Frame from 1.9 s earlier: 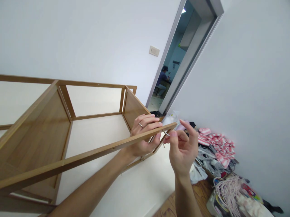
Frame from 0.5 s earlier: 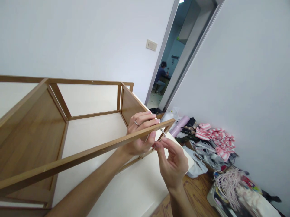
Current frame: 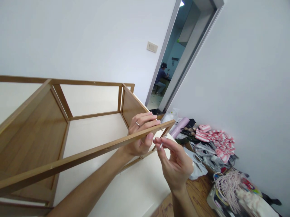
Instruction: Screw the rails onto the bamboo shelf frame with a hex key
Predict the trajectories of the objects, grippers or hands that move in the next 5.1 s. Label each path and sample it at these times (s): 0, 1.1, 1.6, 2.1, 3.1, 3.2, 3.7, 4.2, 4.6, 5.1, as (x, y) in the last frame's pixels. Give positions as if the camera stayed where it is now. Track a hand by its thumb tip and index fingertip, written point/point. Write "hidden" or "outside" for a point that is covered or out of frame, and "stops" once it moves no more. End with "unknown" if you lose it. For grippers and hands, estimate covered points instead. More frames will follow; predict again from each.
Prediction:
silver L-shaped hex key: (161, 145) (168, 135) (166, 133) (166, 132) (165, 133) (165, 134) (165, 134) (162, 136) (160, 140) (160, 140)
left hand: (152, 132)/(161, 123) (160, 131)/(161, 124) (162, 132)/(161, 124) (163, 133)/(160, 124) (167, 133)/(161, 124) (167, 134)/(161, 124) (162, 135)/(161, 124) (157, 143)/(161, 124) (153, 143)/(160, 124) (151, 143)/(160, 124)
right hand: (158, 147)/(161, 139) (174, 134)/(174, 134) (170, 128)/(169, 131) (171, 123)/(171, 129) (170, 133)/(171, 134) (170, 134)/(168, 135) (167, 137)/(165, 137) (165, 137)/(162, 133) (160, 140)/(161, 131) (153, 146)/(163, 131)

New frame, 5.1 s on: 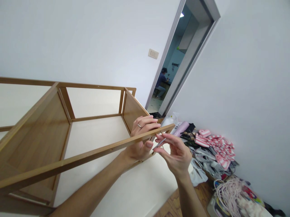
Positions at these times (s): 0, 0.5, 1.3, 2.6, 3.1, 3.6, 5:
silver L-shaped hex key: (160, 143) (161, 136) (164, 136) (164, 137) (158, 144) (158, 143) (166, 138)
left hand: (152, 145)/(161, 127) (149, 136)/(161, 127) stops
right hand: (154, 148)/(163, 134) (161, 136)/(162, 136) (168, 132)/(178, 128) (164, 140)/(166, 136) (161, 140)/(161, 136) (157, 144)/(160, 136) (169, 139)/(168, 138)

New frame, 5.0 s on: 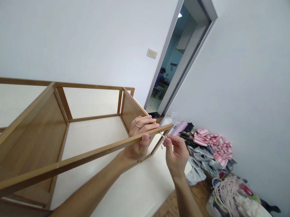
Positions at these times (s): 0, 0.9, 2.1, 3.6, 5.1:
right hand: (167, 139)/(166, 138) (152, 149)/(152, 145) (172, 134)/(171, 128) (157, 146)/(154, 145) (154, 142)/(149, 138)

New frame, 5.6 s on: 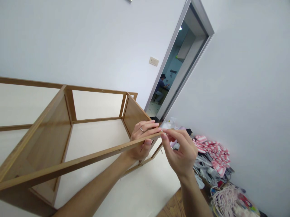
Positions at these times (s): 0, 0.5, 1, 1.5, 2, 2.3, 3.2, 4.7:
silver L-shaped hex key: (164, 136) (165, 138) (167, 139) (168, 139) (166, 140) (165, 141) (164, 142) (162, 142)
right hand: (164, 133)/(163, 131) (172, 129)/(170, 131) (175, 129)/(173, 131) (173, 137)/(172, 134) (170, 143)/(167, 141) (166, 145)/(164, 144) (158, 149)/(157, 150) (155, 150)/(153, 147)

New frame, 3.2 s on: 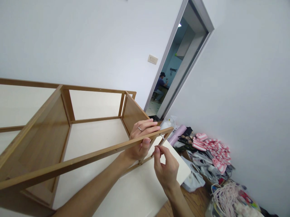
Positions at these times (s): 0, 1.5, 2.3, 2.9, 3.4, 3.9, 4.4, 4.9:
right hand: (157, 148)/(155, 148) (153, 149)/(150, 146) (151, 142)/(150, 140) (154, 137)/(152, 137) (161, 130)/(158, 134) (169, 124)/(167, 129) (170, 123)/(168, 129) (168, 126)/(167, 130)

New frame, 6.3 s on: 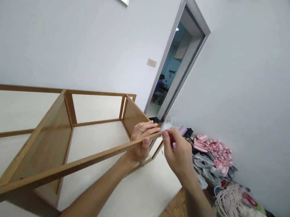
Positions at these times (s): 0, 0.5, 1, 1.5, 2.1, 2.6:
silver L-shaped hex key: (162, 136) (174, 143) (171, 153) hidden hidden hidden
left hand: (148, 139)/(161, 130) (148, 139)/(161, 130) (149, 139)/(161, 131) (154, 141)/(162, 130) outside unknown
right hand: (164, 132)/(164, 139) (177, 136)/(176, 146) (174, 144)/(173, 152) (161, 152)/(164, 150) (161, 153)/(164, 155) (159, 151)/(162, 156)

